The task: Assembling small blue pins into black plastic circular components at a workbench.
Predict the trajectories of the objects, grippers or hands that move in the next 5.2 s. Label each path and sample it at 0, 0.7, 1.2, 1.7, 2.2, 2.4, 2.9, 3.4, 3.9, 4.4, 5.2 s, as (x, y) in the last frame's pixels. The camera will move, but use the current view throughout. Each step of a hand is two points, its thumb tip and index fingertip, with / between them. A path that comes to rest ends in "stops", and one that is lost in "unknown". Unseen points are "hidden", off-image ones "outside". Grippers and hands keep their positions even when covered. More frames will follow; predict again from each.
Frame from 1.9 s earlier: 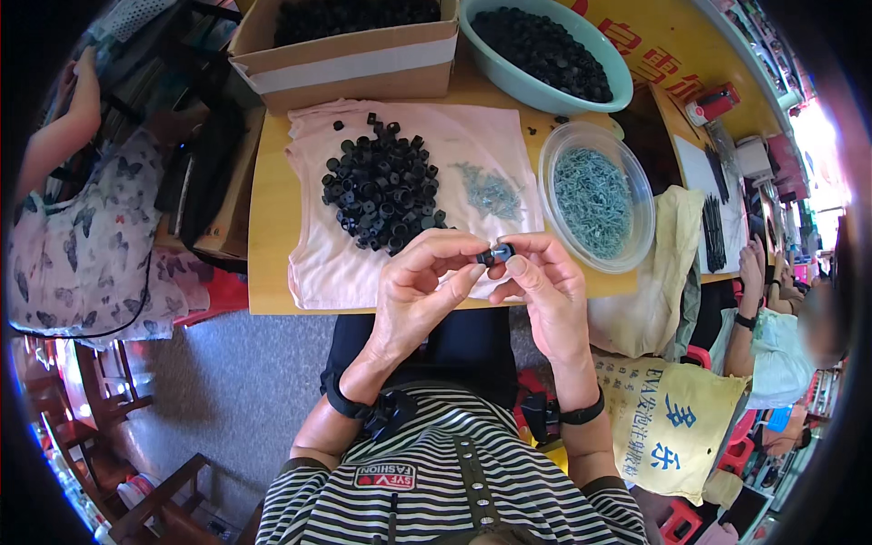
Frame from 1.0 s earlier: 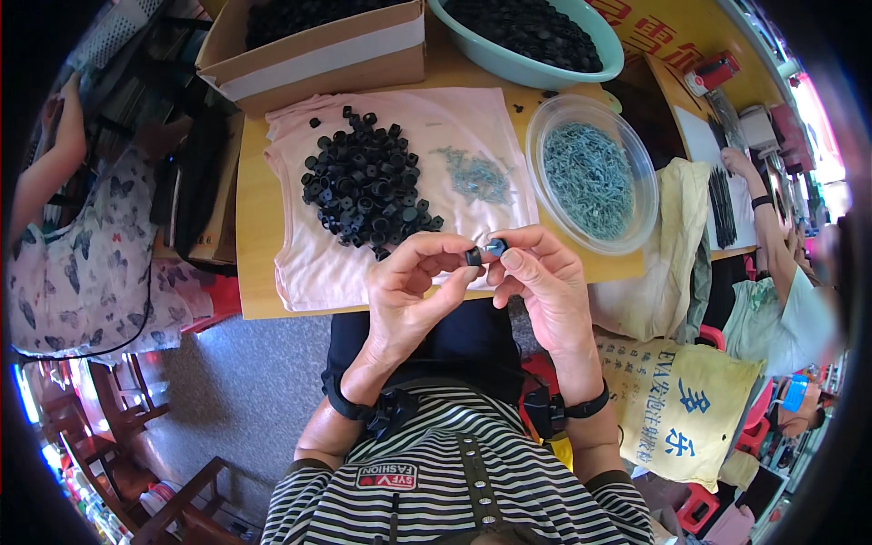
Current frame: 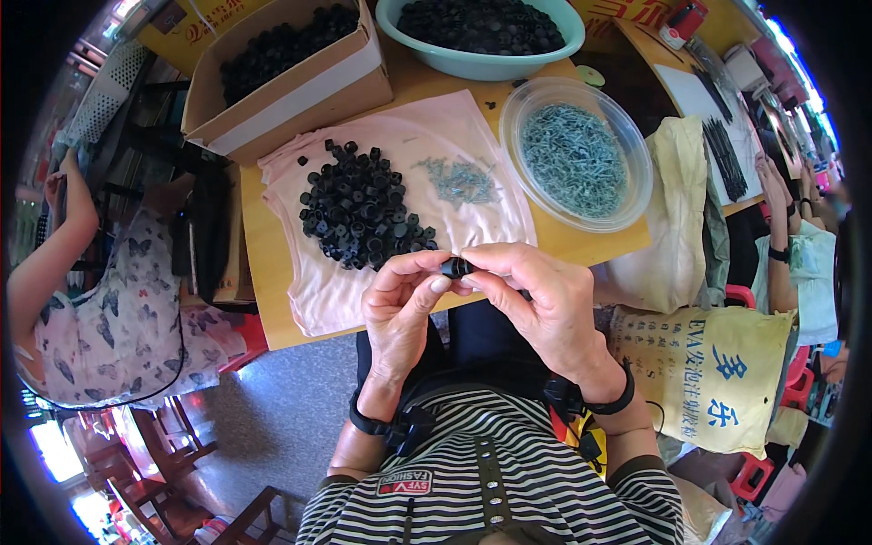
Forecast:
black plastic cap: (450, 268) (450, 266) (455, 264) (454, 261) (457, 263) (459, 264) (462, 266) (458, 260) (462, 262) (462, 260) (479, 271)
black round piece with blue pin: (462, 267) (459, 263) (463, 262) (461, 257) (462, 259) (464, 261) (467, 263) (465, 255) (467, 259) (468, 255) (526, 246)
left hand: (439, 283)/(437, 255) (442, 283)/(439, 256) (448, 280)/(444, 255) (451, 278)/(442, 254) (453, 279)/(444, 261) (453, 283)/(443, 263) (455, 282)/(446, 266) (452, 277)/(441, 257) (455, 283)/(453, 264) (450, 280)/(451, 258) (472, 290)/(469, 265)
right hand: (477, 282)/(477, 254) (482, 279)/(471, 247) (486, 278)/(474, 247) (473, 273)/(464, 241) (471, 273)/(464, 239) (470, 277)/(463, 243) (473, 279)/(465, 247) (491, 264)/(472, 236) (485, 267)/(476, 244) (485, 261)/(477, 243) (539, 245)/(516, 230)

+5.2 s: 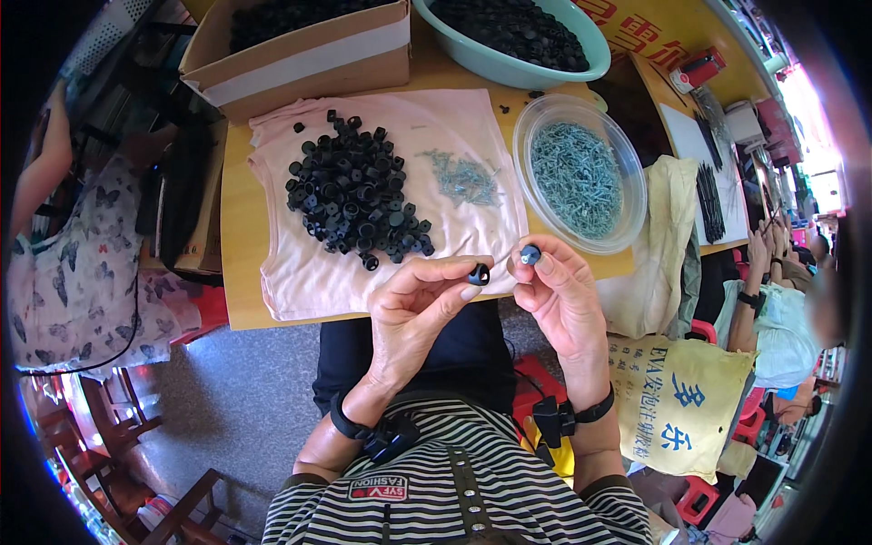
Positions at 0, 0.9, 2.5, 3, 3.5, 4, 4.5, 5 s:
black round piece with blue pin: (530, 255) (483, 278) (475, 264) hidden hidden hidden hidden hidden
small black round piece: hidden hidden hidden hidden hidden (467, 236) (483, 253) (482, 249)
left hand: (468, 292)/(470, 266) (462, 295)/(458, 267) (454, 272)/(459, 255) (353, 258)/(383, 249) (371, 259)/(394, 254) (404, 245)/(417, 240) (449, 207)/(446, 201) (455, 204)/(451, 200)
right hand: (544, 257)/(522, 238) (499, 291)/(500, 266) (477, 279)/(479, 251) (558, 22)/(575, 21) (428, 216)/(422, 202) (472, 244)/(476, 233) (491, 262)/(492, 250) (492, 261)/(489, 248)

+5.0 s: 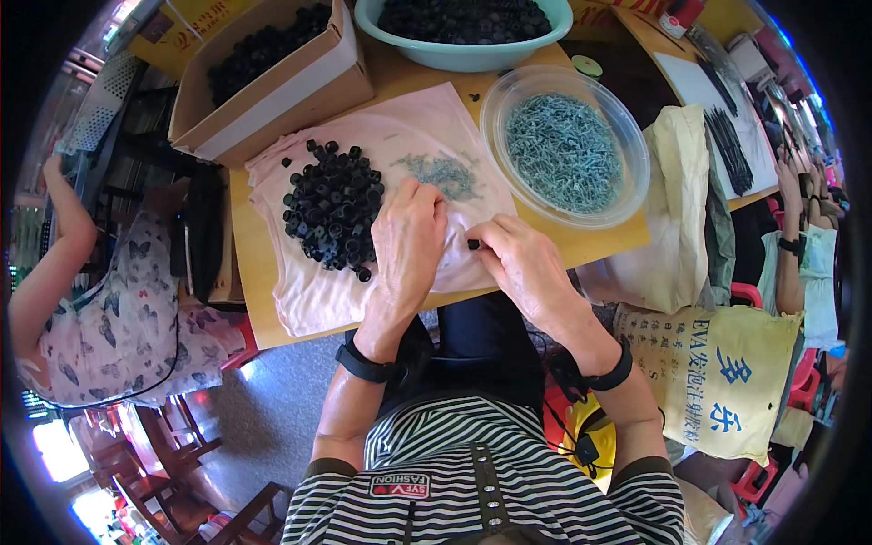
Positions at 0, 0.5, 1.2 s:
small blue pin: hidden (441, 198) (442, 245)
left hand: (439, 203)/(435, 200) (437, 215)/(436, 199) (430, 260)/(429, 249)

